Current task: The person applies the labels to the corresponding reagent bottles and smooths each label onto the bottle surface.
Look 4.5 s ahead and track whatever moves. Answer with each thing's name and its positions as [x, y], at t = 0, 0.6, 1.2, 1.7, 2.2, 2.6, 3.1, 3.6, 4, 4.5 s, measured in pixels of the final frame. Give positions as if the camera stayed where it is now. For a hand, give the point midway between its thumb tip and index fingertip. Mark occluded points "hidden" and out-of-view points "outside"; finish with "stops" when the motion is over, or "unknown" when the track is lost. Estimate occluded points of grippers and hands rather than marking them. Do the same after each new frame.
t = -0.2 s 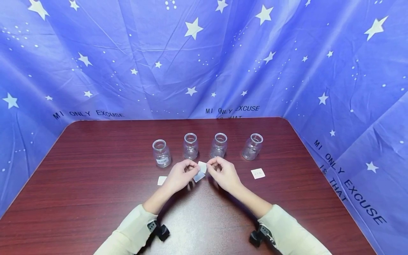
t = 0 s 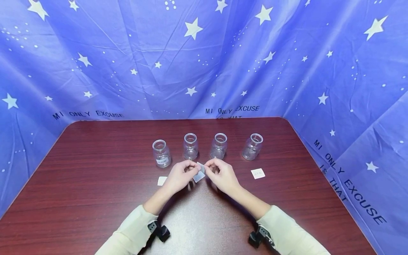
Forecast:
white label sticker with red border: [201, 167] [201, 165] [201, 166] [200, 166] [197, 164] [197, 165] [196, 162] [195, 161] [195, 159] [194, 157]
left hand: [202, 170] [201, 168] [198, 170] [198, 169] [195, 168] [195, 168] [193, 165] [193, 162] [193, 161] [192, 159]
right hand: [208, 169] [205, 172] [204, 174] [203, 176] [207, 167] [207, 165] [205, 166] [205, 163] [204, 161] [203, 159]

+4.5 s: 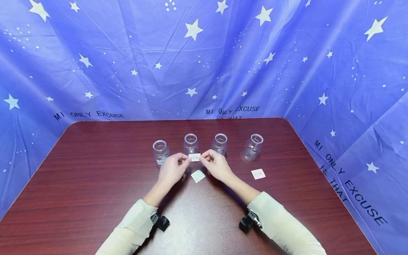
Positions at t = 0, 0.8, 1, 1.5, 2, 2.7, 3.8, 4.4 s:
left hand: [192, 160] [190, 157] [190, 157] [190, 157] [190, 156] [190, 157] [188, 151] [187, 152]
right hand: [203, 159] [202, 157] [202, 156] [201, 156] [201, 156] [201, 155] [198, 148] [200, 148]

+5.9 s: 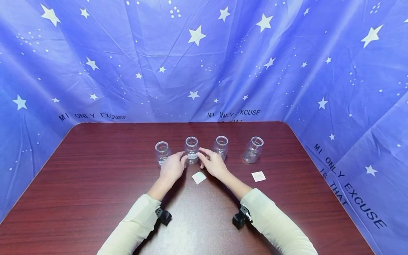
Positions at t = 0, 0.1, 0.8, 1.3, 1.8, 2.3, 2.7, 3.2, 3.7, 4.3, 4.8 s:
left hand: [188, 155] [187, 155] [196, 165] [206, 171] [213, 176] [221, 181] [226, 184] stops
right hand: [201, 152] [201, 152] [205, 160] [213, 163] [221, 166] [230, 172] [236, 177] [234, 182] stops

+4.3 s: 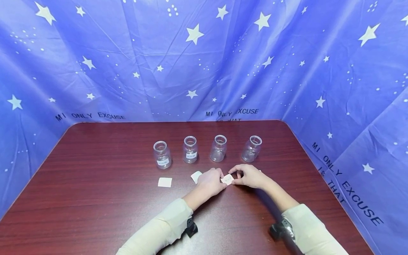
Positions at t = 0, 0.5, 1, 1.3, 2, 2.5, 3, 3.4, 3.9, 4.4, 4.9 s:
white label sticker with red border: [228, 179] [227, 180] [227, 180] [229, 181] [226, 175] [227, 175] [225, 172] [223, 174] [224, 175] [223, 170] [229, 171]
left hand: [227, 184] [227, 184] [227, 184] [227, 183] [224, 178] stops
right hand: [234, 180] [235, 180] [235, 182] [235, 182] [234, 173] [235, 174] [231, 172] [227, 175] [230, 175] [233, 171] [237, 170]

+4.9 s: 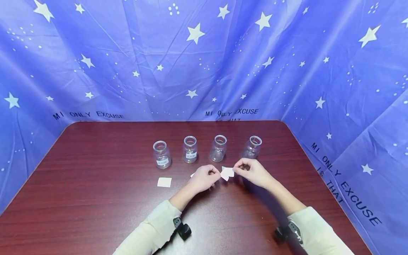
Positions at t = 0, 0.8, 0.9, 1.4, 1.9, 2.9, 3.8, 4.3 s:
white label sticker with red border: [229, 171] [237, 170] [238, 170] [238, 169] [236, 170] [236, 172] [231, 168] [227, 165]
white label backing paper: [224, 176] [224, 175] [224, 176] [232, 181] [226, 178] [224, 174] stops
right hand: [237, 170] [246, 169] [247, 169] [248, 169] [245, 169] [245, 171] [241, 168] [239, 165]

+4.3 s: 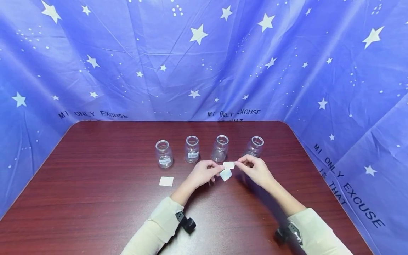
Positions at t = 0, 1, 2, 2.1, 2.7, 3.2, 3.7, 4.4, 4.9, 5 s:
white label sticker with red border: [229, 165] [225, 164] [223, 162] [223, 162] [223, 161] [222, 158] stops
left hand: [225, 171] [223, 166] [221, 161] [221, 162] [221, 163] [220, 159] stops
right hand: [240, 165] [238, 168] [233, 165] [233, 165] [233, 165] [232, 161] stops

